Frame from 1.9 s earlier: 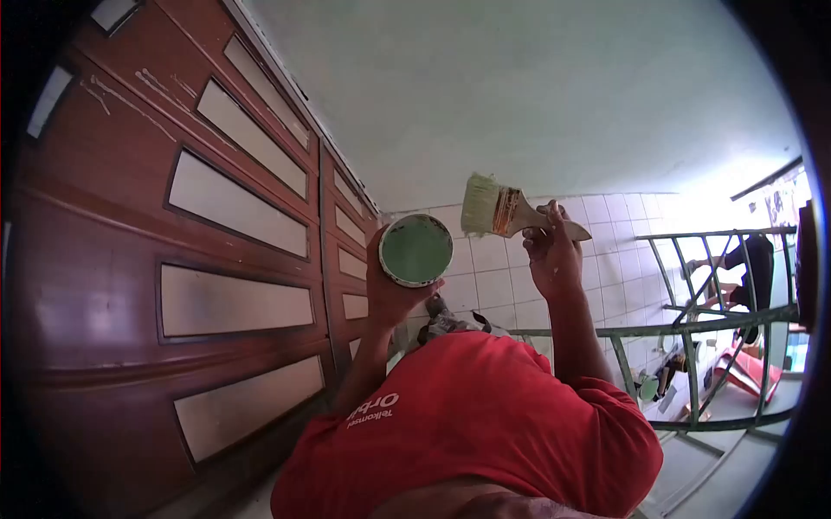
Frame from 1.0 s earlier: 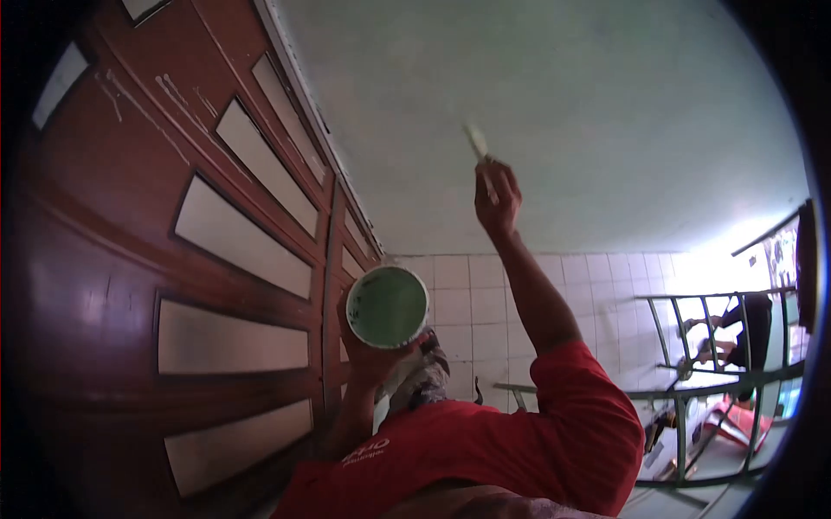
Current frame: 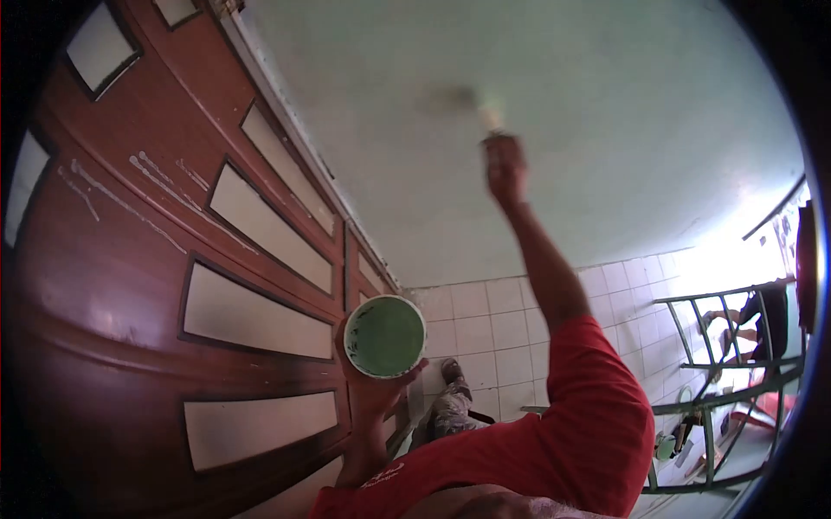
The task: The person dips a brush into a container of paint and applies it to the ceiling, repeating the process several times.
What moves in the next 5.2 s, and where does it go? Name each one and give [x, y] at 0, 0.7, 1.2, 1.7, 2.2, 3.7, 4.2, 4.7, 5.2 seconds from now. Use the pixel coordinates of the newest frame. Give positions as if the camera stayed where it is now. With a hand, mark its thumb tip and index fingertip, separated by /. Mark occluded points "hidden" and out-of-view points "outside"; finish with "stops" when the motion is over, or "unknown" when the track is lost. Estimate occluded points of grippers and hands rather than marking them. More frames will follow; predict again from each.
small round paint container: [384, 337] [549, 427] [590, 437] [621, 428] [649, 494] outside outside stops
wide paintbrush: [492, 123] [616, 453] [648, 457] [685, 474] [660, 509] outside outside outside outside
left hand: [425, 367]/[353, 317] [551, 462]/[545, 406] [574, 470]/[599, 411] [609, 453]/[629, 397] [641, 496]/[658, 486] outside outside stops
right hand: [491, 148]/[487, 144] [617, 469]/[623, 463] [664, 474]/[653, 471] [690, 496]/[700, 488] [656, 516]/[670, 511] outside outside stops

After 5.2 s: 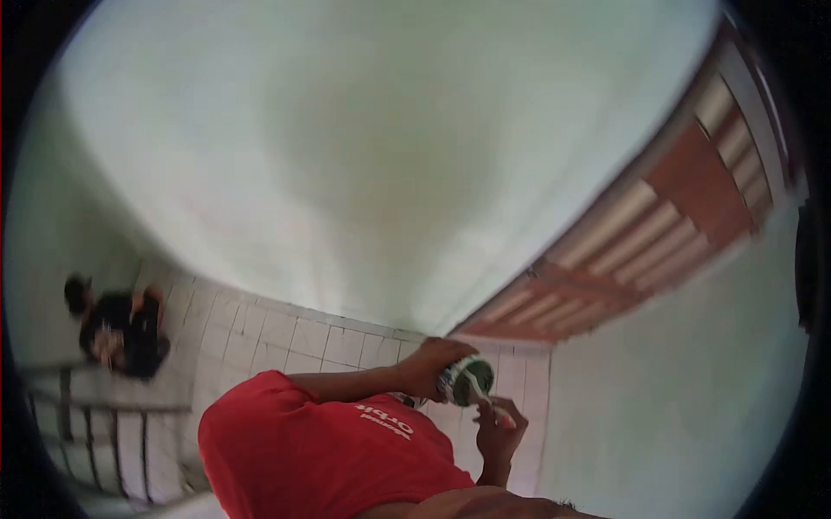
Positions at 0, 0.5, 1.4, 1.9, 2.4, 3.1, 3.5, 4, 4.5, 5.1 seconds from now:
small round paint container: [466, 379] [469, 387] [449, 393] [475, 389] [572, 360] [643, 323] [670, 329] [682, 341] [690, 343] [691, 334]
wide paintbrush: [483, 394] [476, 419] [460, 424] [479, 419] [579, 396] [662, 340] [684, 340] [693, 349] [695, 361] [721, 376]
left hand: [454, 399]/[474, 355] [437, 399]/[492, 363] [416, 405]/[474, 378] [444, 406]/[496, 375] [547, 376]/[589, 346] [630, 336]/[653, 313] [659, 344]/[677, 321] [670, 347]/[690, 334] [678, 346]/[698, 338] [677, 340]/[699, 329]
right hand: [481, 402]/[484, 401] [468, 434]/[480, 437] [469, 440]/[468, 443] [475, 427]/[481, 438] [581, 407]/[579, 409] [674, 354]/[670, 353] [679, 343]/[686, 345] [692, 349]/[695, 353] [700, 368]/[698, 375] [721, 391]/[721, 388]

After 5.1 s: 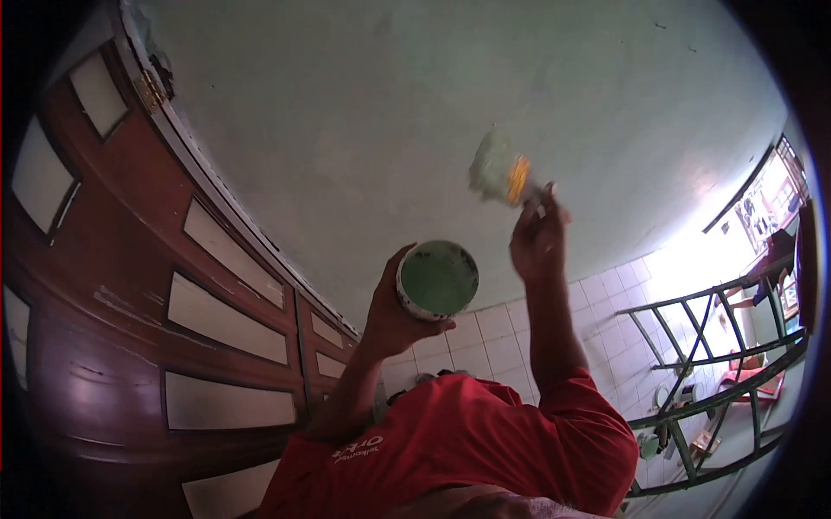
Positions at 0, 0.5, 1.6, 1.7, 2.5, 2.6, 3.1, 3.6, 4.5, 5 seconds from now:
small round paint container: [436, 279] [408, 301] [384, 330] [376, 333] [375, 334] [370, 334] [365, 323] [373, 321] [413, 288] [391, 281]
wide paintbrush: [517, 180] outside outside outside outside outside outside outside outside outside
left hand: [455, 328]/[418, 247] [436, 345]/[388, 274] [414, 369]/[359, 307] [406, 370]/[352, 310] [405, 372]/[354, 311] [401, 372]/[349, 312] [395, 359]/[346, 298] [403, 359]/[353, 297] [437, 328]/[394, 262] [419, 320]/[372, 260]
right hand: [552, 192]/[543, 187] outside outside outside outside outside outside outside outside outside

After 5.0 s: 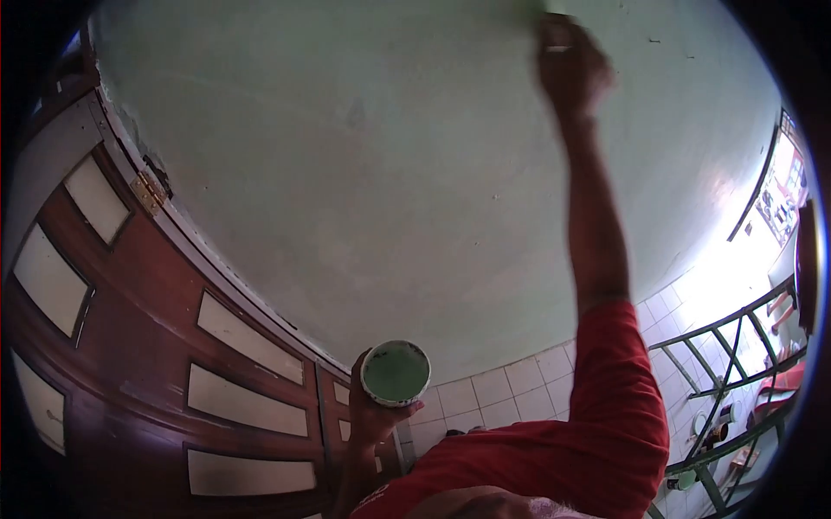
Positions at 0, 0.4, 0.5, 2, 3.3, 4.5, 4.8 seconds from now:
small round paint container: [395, 372] [393, 382] [383, 387] [357, 392] [326, 413] stops
wide paintbrush: [552, 21] [202, 136] [311, 94] [295, 196] outside outside [217, 256]
left hand: [423, 407]/[375, 353] [419, 418]/[373, 359] [407, 422]/[364, 364] [386, 425]/[342, 377] [355, 440]/[308, 393] [352, 434]/[304, 393] [351, 440]/[301, 399]
right hand: [544, 26]/[551, 21] [222, 138]/[221, 131] [335, 85]/[330, 83] [307, 222]/[298, 213] outside [165, 17]/[157, 16] [227, 257]/[219, 254]

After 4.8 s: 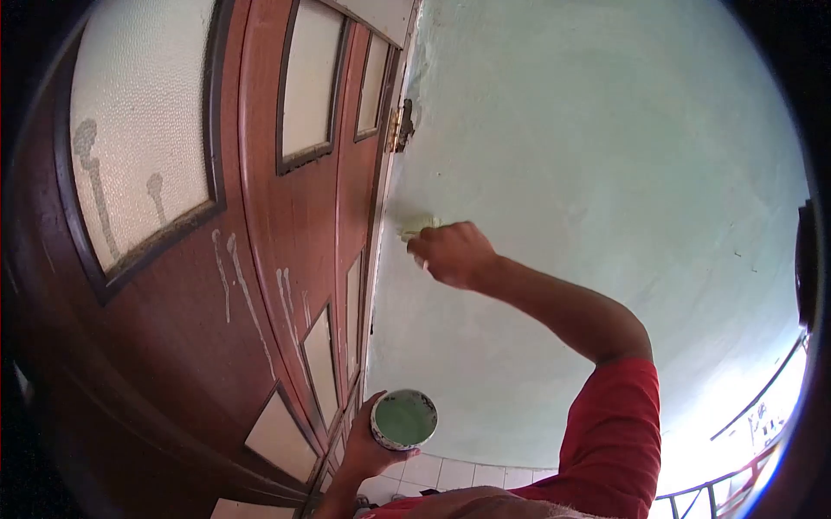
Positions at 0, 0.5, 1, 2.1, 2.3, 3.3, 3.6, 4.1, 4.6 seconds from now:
small round paint container: [404, 419] [398, 424] [396, 431] [413, 424] [417, 422] [456, 426] [448, 428] [486, 427] [456, 423]
wide paintbrush: [418, 236] [484, 17] [475, 141] [506, 204] [512, 217] [514, 279] [517, 285] [521, 295] [741, 213]
right hand: [428, 244]/[422, 237] [482, 38]/[476, 36] [475, 123]/[477, 123] unknown

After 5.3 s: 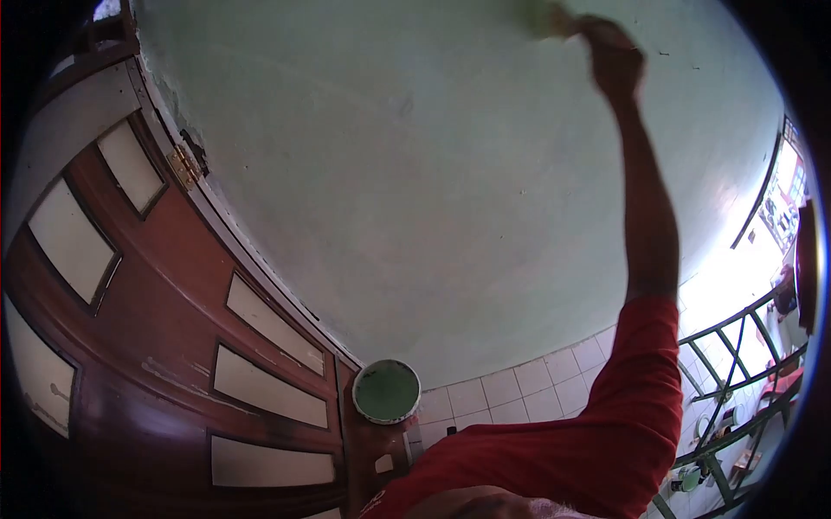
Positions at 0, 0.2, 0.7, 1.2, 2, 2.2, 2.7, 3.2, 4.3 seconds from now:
small round paint container: [386, 392] [381, 387] [377, 401] [357, 403] [344, 411] [348, 413] [345, 415] [355, 417] [455, 474]
wide paintbrush: [565, 23] [610, 30] [431, 185] [419, 34] outside [308, 230] [506, 14] [339, 295] [520, 447]
left hand: [419, 421]/[371, 373] [411, 418]/[364, 372] [410, 429]/[359, 383] [390, 428]/[335, 387] [377, 434]/[322, 396] [380, 437]/[327, 397] [376, 438]/[325, 400] [387, 440]/[333, 401] [480, 493]/[436, 463]
right hand: [579, 34]/[574, 26] [604, 39]/[606, 34] [449, 192]/[440, 189] [429, 59]/[432, 52] outside [320, 249]/[312, 248] [491, 11]/[496, 3] [355, 298]/[347, 296] [544, 438]/[548, 428]

